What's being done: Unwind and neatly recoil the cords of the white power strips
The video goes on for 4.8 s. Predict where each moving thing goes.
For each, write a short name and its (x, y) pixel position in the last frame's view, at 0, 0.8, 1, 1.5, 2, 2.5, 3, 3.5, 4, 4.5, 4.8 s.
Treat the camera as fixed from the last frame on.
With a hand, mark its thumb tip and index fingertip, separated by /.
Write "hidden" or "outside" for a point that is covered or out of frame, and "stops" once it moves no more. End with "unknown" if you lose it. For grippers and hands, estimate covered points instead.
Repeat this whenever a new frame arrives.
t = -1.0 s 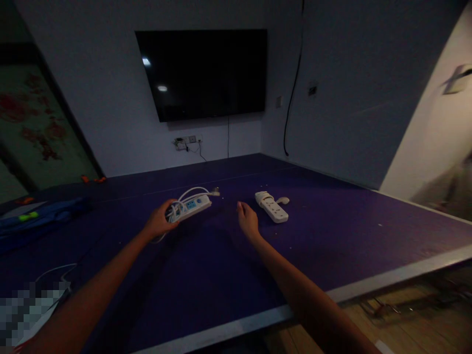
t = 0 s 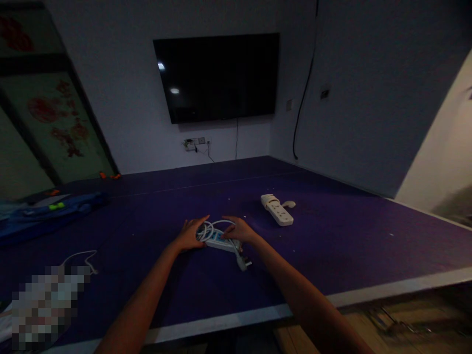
left hand: (205, 246)/(208, 218) (168, 223)/(172, 233) (168, 222)/(173, 232) (182, 221)/(179, 224) (187, 219)/(189, 218) (199, 210)/(191, 202) (207, 222)/(205, 209) (202, 221)/(204, 214) (195, 217)/(196, 216) (206, 219)/(200, 213) (223, 234)/(205, 209)
right hand: (221, 240)/(220, 219) (220, 237)/(208, 228) (213, 234)/(208, 230) (217, 225)/(214, 224) (221, 217)/(218, 219) (222, 218)/(220, 218) (220, 217)/(216, 212) (222, 209)/(221, 213) (231, 205)/(230, 210) (229, 205)/(227, 209) (224, 209)/(221, 208)

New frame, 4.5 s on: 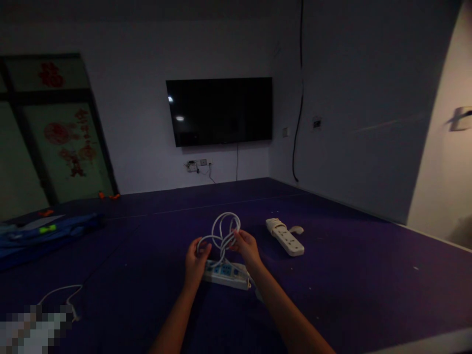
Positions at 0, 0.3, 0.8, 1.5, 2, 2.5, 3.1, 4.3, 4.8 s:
left hand: (209, 246)/(202, 239) (227, 264)/(208, 234) unknown
right hand: (234, 230)/(232, 234) (229, 236)/(225, 233) (218, 247)/(210, 247) (238, 231)/(235, 226) (238, 235)/(230, 226) (238, 242)/(225, 232) (225, 238)/(224, 221) (233, 233)/(240, 217) (244, 229)/(242, 223)

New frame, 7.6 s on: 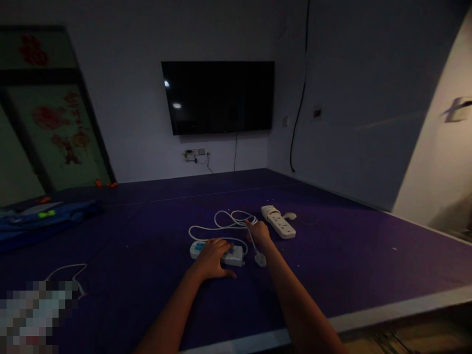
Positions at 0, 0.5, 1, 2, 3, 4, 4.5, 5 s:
white power strip with blue sockets and cord: (217, 253) (195, 232) (203, 241) (206, 243) (187, 237) (200, 241) (201, 245) (201, 245)
left hand: (237, 282)/(235, 247) (194, 223)/(191, 217) (193, 219)/(209, 226) (203, 226)/(206, 227) (204, 231)/(195, 217) (210, 247)/(214, 228) (221, 251)/(218, 231) (222, 250)/(218, 231)
right hand: (244, 221)/(247, 230) (249, 230)/(255, 229) (242, 218)/(242, 218) (217, 239)/(211, 224) (206, 250)/(203, 244) (212, 245)/(208, 246) (215, 239)/(211, 240) (221, 231)/(221, 230)

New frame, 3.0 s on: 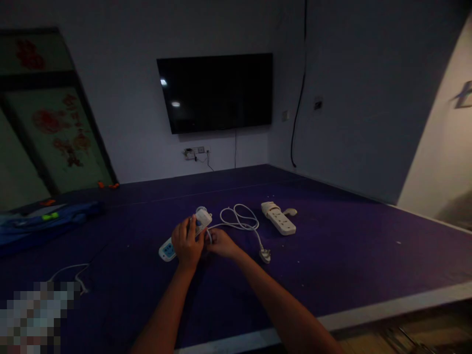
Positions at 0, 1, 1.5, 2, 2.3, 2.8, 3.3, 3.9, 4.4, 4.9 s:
white power strip with blue sockets and cord: (185, 236) (198, 239) (200, 244) (200, 243) (200, 241) (205, 242) (198, 240) (194, 241) (203, 236) (204, 236)
left hand: (203, 229)/(193, 215) (209, 245)/(213, 226) (220, 249)/(217, 228) (221, 248)/(216, 229) (221, 245)/(215, 226) (229, 251)/(221, 224) (217, 236)/(206, 219) (213, 232)/(201, 217) (217, 235)/(203, 216) (216, 237)/(207, 215)
right hand: (205, 248)/(202, 242) (210, 243)/(207, 244) (214, 237)/(209, 238) (219, 229)/(220, 227) (227, 224)/(227, 226) (227, 226)/(227, 227) (216, 234)/(213, 232) (209, 235)/(211, 234) (211, 226)/(214, 226) (213, 231)/(216, 228)

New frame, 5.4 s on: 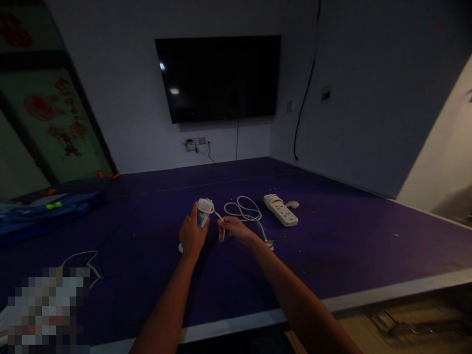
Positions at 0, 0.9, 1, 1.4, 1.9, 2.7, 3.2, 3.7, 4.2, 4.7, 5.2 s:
white power strip with blue sockets and cord: (197, 224) (199, 227) (200, 229) (203, 231) (200, 229) (190, 228) (210, 233) (212, 233) (210, 225) (201, 224) (199, 224)
left hand: (206, 219)/(194, 204) (213, 227)/(211, 208) (214, 229)/(213, 210) (223, 236)/(213, 209) (216, 226)/(207, 207) (206, 220)/(193, 205) (226, 236)/(220, 216) (231, 244)/(222, 216) (222, 226)/(211, 211) (212, 218)/(199, 205) (211, 217)/(197, 209)
right hand: (217, 222)/(221, 229) (218, 228)/(219, 228) (218, 228)/(220, 227) (217, 228)/(220, 224) (219, 221)/(224, 213) (221, 220)/(219, 221) (231, 209)/(232, 210) (229, 213)/(230, 216) unknown

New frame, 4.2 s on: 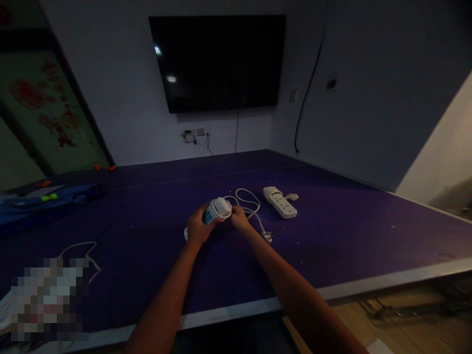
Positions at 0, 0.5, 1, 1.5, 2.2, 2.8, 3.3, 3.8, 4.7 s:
white power strip with blue sockets and cord: (209, 217) (200, 216) (198, 216) (198, 218) (206, 214) (211, 225) (210, 225) (206, 222) (198, 216)
left hand: (220, 218)/(210, 203) (211, 210)/(198, 197) (209, 209)/(196, 201) (212, 211)/(196, 200) (209, 209)/(207, 203) (208, 204)/(212, 210) (207, 204)/(210, 212) (199, 202)/(204, 211) (206, 207)/(197, 210)

